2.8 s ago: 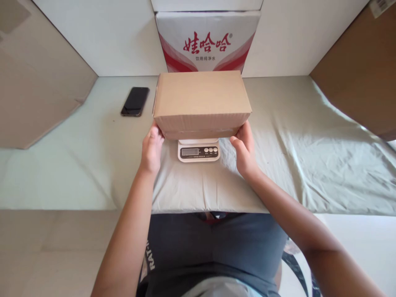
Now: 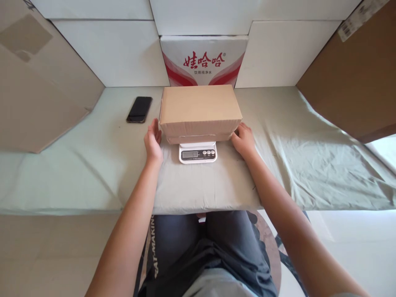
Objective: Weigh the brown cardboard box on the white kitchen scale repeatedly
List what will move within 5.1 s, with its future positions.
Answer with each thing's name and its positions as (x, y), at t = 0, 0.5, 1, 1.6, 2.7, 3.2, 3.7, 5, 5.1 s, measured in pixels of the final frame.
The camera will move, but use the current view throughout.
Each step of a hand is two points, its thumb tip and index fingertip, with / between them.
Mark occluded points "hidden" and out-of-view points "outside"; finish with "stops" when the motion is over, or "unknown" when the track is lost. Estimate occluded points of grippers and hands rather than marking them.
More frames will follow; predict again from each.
small brown cardboard box: (200, 113) (200, 113) (200, 113) (200, 113) (198, 96) stops
left hand: (147, 125)/(159, 120) (147, 125)/(159, 120) (147, 124)/(158, 120) (149, 126)/(160, 118) (148, 107)/(169, 105) (163, 94)/(176, 97) (156, 97)/(169, 97) (160, 97)/(173, 100) (161, 95)/(173, 100)

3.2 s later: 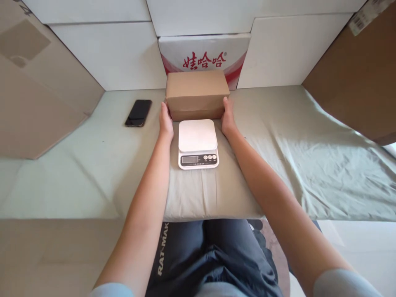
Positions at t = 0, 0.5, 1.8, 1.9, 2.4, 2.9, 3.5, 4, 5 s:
small brown cardboard box: (197, 95) (196, 98) (196, 98) (196, 97) (194, 89) (196, 106) (197, 117) stops
left hand: (161, 97)/(175, 100) (154, 101)/(168, 100) (158, 100)/(172, 103) (159, 99)/(172, 103) (156, 96)/(169, 101) (142, 129)/(161, 115) (147, 140)/(163, 130) (148, 140)/(164, 131) (135, 136)/(146, 121)
right hand: (223, 99)/(217, 93) (227, 101)/(230, 96) (222, 105)/(218, 98) (221, 105)/(217, 98) (218, 103)/(217, 88) (227, 131)/(227, 104) (227, 139)/(227, 112) (225, 142)/(226, 116) (245, 127)/(245, 112)

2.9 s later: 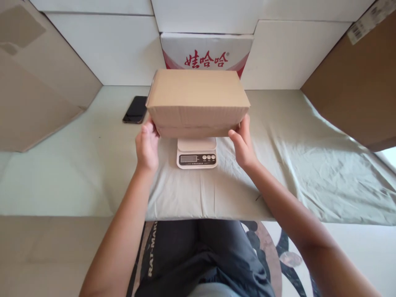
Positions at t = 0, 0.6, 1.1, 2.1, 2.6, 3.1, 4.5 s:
small brown cardboard box: (197, 104) (197, 115) stops
left hand: (141, 125)/(161, 112) (146, 137)/(162, 128) (147, 137)/(163, 128) (134, 132)/(145, 118) (134, 131)/(144, 118) (135, 130)/(147, 119) (138, 128)/(152, 120)
right hand: (227, 130)/(229, 103) (227, 139)/(228, 112) (226, 142)/(227, 116) (245, 128)/(245, 112) (249, 124)/(244, 115) (248, 123)/(242, 117) (246, 122)/(238, 117)

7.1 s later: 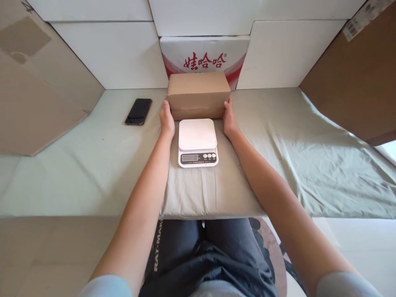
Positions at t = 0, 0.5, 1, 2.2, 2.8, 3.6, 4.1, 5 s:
small brown cardboard box: (199, 95) (197, 97) (197, 97) (198, 96) (199, 115) stops
right hand: (225, 100)/(220, 95) (223, 105)/(224, 97) (224, 106)/(219, 98) (232, 124)/(228, 101) (230, 145)/(229, 120) (230, 143)/(228, 120) (243, 138)/(244, 115) (248, 128)/(244, 116)

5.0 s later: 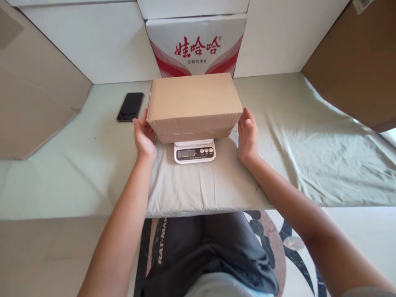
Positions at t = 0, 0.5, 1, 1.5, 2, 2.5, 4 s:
left hand: (130, 115)/(151, 108) (114, 114)/(148, 105) (127, 117)/(145, 105) (130, 118)/(147, 105) (131, 119)/(152, 108) (131, 120)/(151, 110) (137, 126)/(159, 124)
right hand: (246, 119)/(242, 106) (239, 124)/(236, 107) (237, 125)/(235, 106) (240, 124)/(237, 108) (239, 125)/(234, 109) (238, 124)/(233, 110) (238, 127)/(223, 111)

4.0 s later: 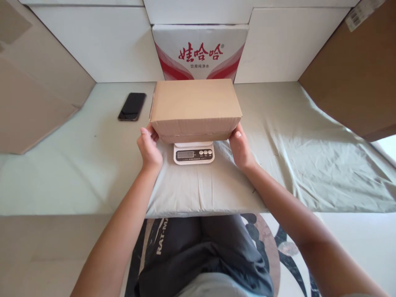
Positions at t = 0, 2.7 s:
small brown cardboard box: (195, 111) (193, 90)
left hand: (139, 126)/(160, 124) (134, 102)/(158, 94)

